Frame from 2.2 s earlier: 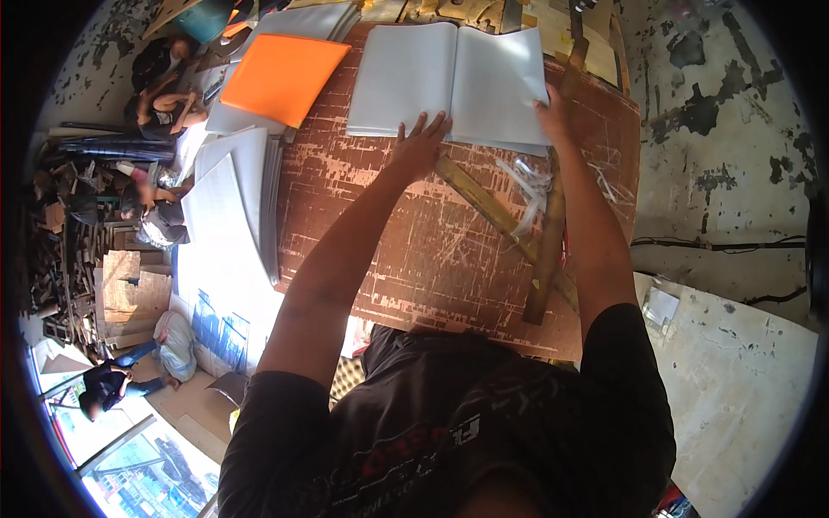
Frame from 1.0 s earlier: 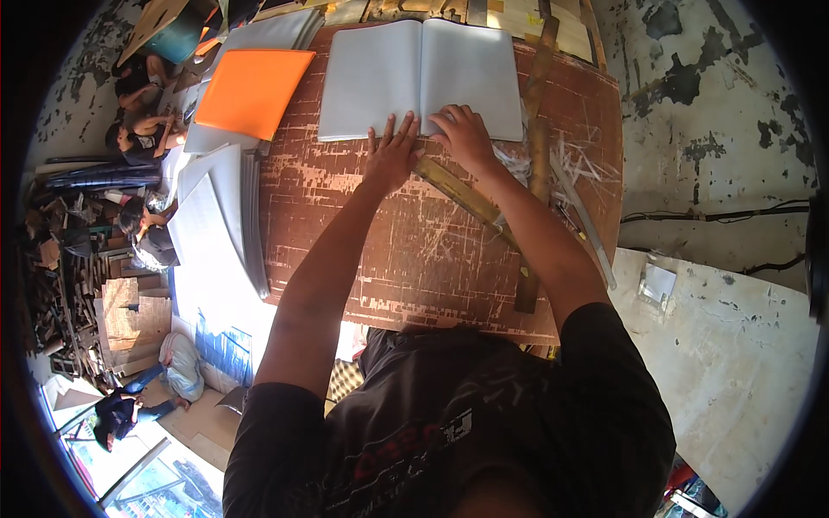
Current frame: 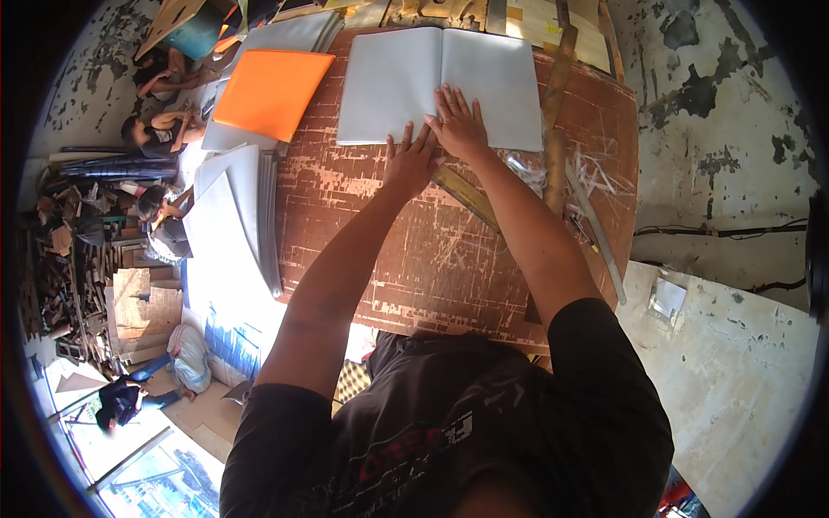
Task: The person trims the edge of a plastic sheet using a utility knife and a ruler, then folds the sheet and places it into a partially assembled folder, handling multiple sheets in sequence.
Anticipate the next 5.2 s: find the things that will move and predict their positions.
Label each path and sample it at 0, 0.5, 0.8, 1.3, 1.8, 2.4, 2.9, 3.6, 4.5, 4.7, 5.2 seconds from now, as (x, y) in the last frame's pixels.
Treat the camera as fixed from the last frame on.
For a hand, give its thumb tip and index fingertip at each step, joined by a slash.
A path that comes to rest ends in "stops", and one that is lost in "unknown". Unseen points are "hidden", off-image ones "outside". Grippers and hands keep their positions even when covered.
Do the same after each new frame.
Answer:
translucent plastic sheet: (228, 231) (228, 231) (228, 231) (226, 247) (269, 246) (408, 225) (410, 196) (428, 181) (396, 241) (393, 229) (370, 262)
right hand: (427, 114)/(438, 85) (480, 127)/(504, 113) (511, 186)/(514, 169) (480, 229)/(476, 214) (415, 250)/(405, 236) (437, 227)/(434, 211) (456, 219)/(455, 198) (490, 226)/(482, 210) (448, 239)/(444, 228) (445, 234)/(441, 220) (412, 269)/(409, 264)

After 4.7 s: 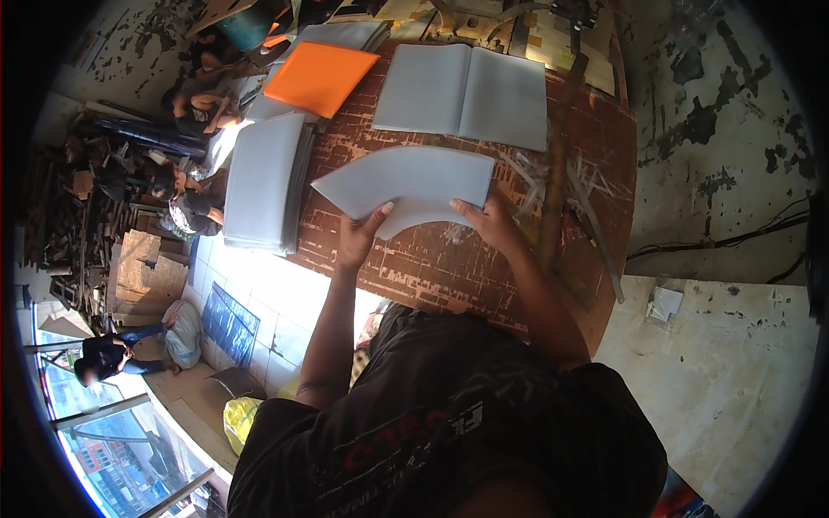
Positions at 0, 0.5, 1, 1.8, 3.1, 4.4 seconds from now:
translucent plastic sheet: (412, 185) (386, 224) (393, 226) (380, 227) stops
thin steel ruler: (597, 229) (597, 229) (597, 229) (584, 195) (487, 243) (445, 239)
black pen: hidden hidden hidden hidden (558, 240) (470, 205)
left hand: (386, 200)/(386, 190) (359, 206)/(350, 195) (368, 210)/(363, 196) (311, 265)/(305, 271) (330, 291)/(338, 292) (346, 296)/(348, 301)
right hand: (456, 199)/(453, 190) (422, 237)/(420, 235) (551, 215)/(554, 210) (589, 208)/(601, 195) (541, 237)/(551, 237) (466, 207)/(468, 197)

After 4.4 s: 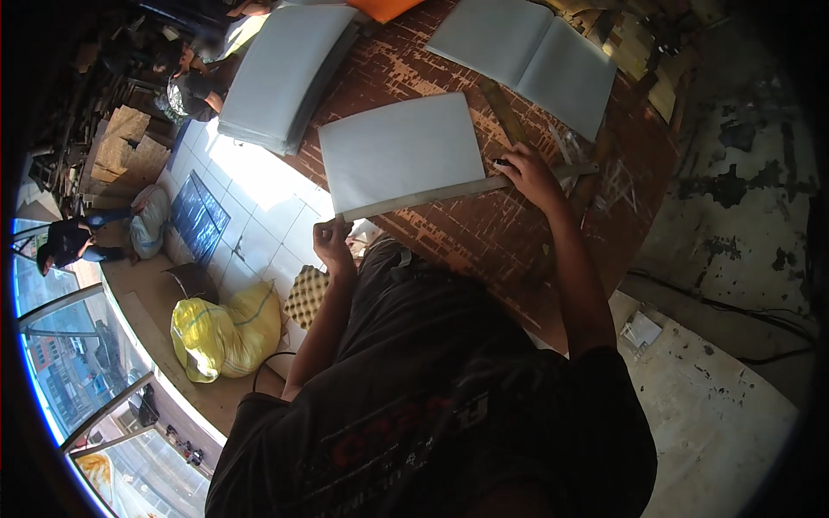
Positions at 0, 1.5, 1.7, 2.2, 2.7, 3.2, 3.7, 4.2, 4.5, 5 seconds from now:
thin steel ruler: (469, 188) (474, 187) (474, 186) (472, 187) (471, 186) (465, 184) (471, 118) (448, 103) stops
black pen: (503, 163) (503, 155) (503, 155) (501, 155) (517, 152) (515, 194) (509, 125) (484, 107) (481, 111) (507, 97)
left hand: (337, 214)/(337, 220) (336, 214)/(335, 220) (337, 214)/(335, 221) (337, 215)/(336, 222) (335, 214)/(336, 221) (314, 162)/(315, 161) (322, 138)/(316, 134) stops
right hand: (498, 163)/(503, 154) (481, 165)/(485, 169) (481, 166)/(485, 169) (479, 166)/(483, 168) (489, 159)/(490, 161) (500, 186)/(503, 171) (493, 110)/(504, 107) (466, 93)/(476, 88) (464, 96)/(472, 90) (482, 79)/(482, 77)

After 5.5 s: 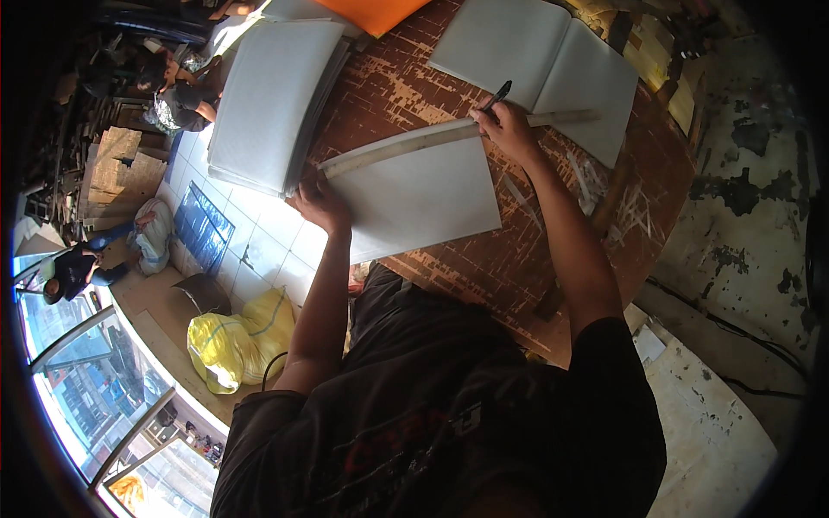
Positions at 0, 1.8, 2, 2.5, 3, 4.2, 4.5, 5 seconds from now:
thin steel ruler: (460, 132) (654, 165) (640, 175) (629, 217) stops
black pen: (496, 97) (628, 223) (607, 232) (615, 245) stops
wide brown straightedge: (604, 214) (604, 214) (604, 214) (604, 214) (585, 228) (471, 176) stops
left hand: (320, 175)/(315, 170) (318, 163)/(300, 166) (403, 152)/(386, 127) (442, 130)/(430, 99) (452, 140)/(443, 111) (465, 159)/(458, 124) stops
right hand: (472, 109)/(478, 111) (625, 214)/(640, 209) (610, 223)/(626, 215) (551, 269)/(573, 264) (544, 278)/(572, 274) (474, 244)/(499, 228) stops

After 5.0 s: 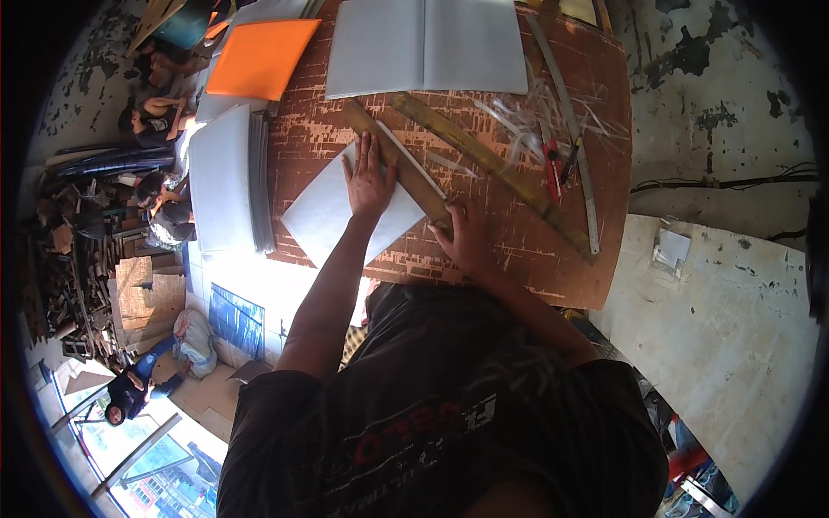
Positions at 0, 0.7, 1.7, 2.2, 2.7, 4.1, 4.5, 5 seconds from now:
red utility knife: (551, 170) (551, 170) (551, 170) (551, 155) (553, 148) (465, 160) (407, 130) (401, 131)
left hand: (393, 158)/(372, 132) (393, 157)/(372, 131) (423, 192)/(375, 131) (423, 193)/(376, 136) unknown
right hand: (436, 224)/(448, 202) (438, 224)/(449, 201) (436, 223)/(449, 200) (549, 166)/(558, 158) (551, 156)/(565, 148) (463, 165)/(462, 174) (397, 134)/(409, 130) (385, 138)/(401, 127)

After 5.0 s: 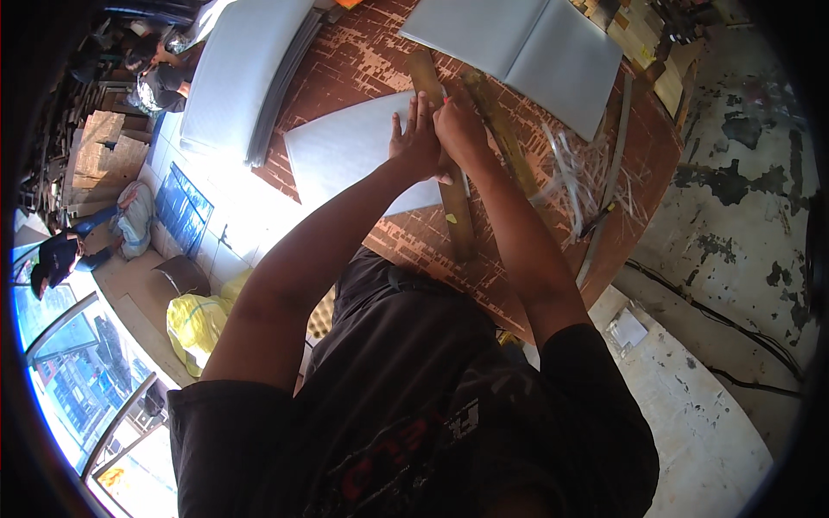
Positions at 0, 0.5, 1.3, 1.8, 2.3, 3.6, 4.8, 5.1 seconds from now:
red utility knife: (447, 101) (450, 119) (473, 220) (483, 174) (443, 97) (484, 197) (456, 145) (474, 224)
right hand: (434, 102)/(453, 99) (446, 125)/(456, 125) (467, 221)/(475, 221) (475, 181)/(487, 179) (435, 99)/(444, 95) (478, 203)/(487, 202) (449, 157)/(459, 155) (466, 227)/(476, 224)

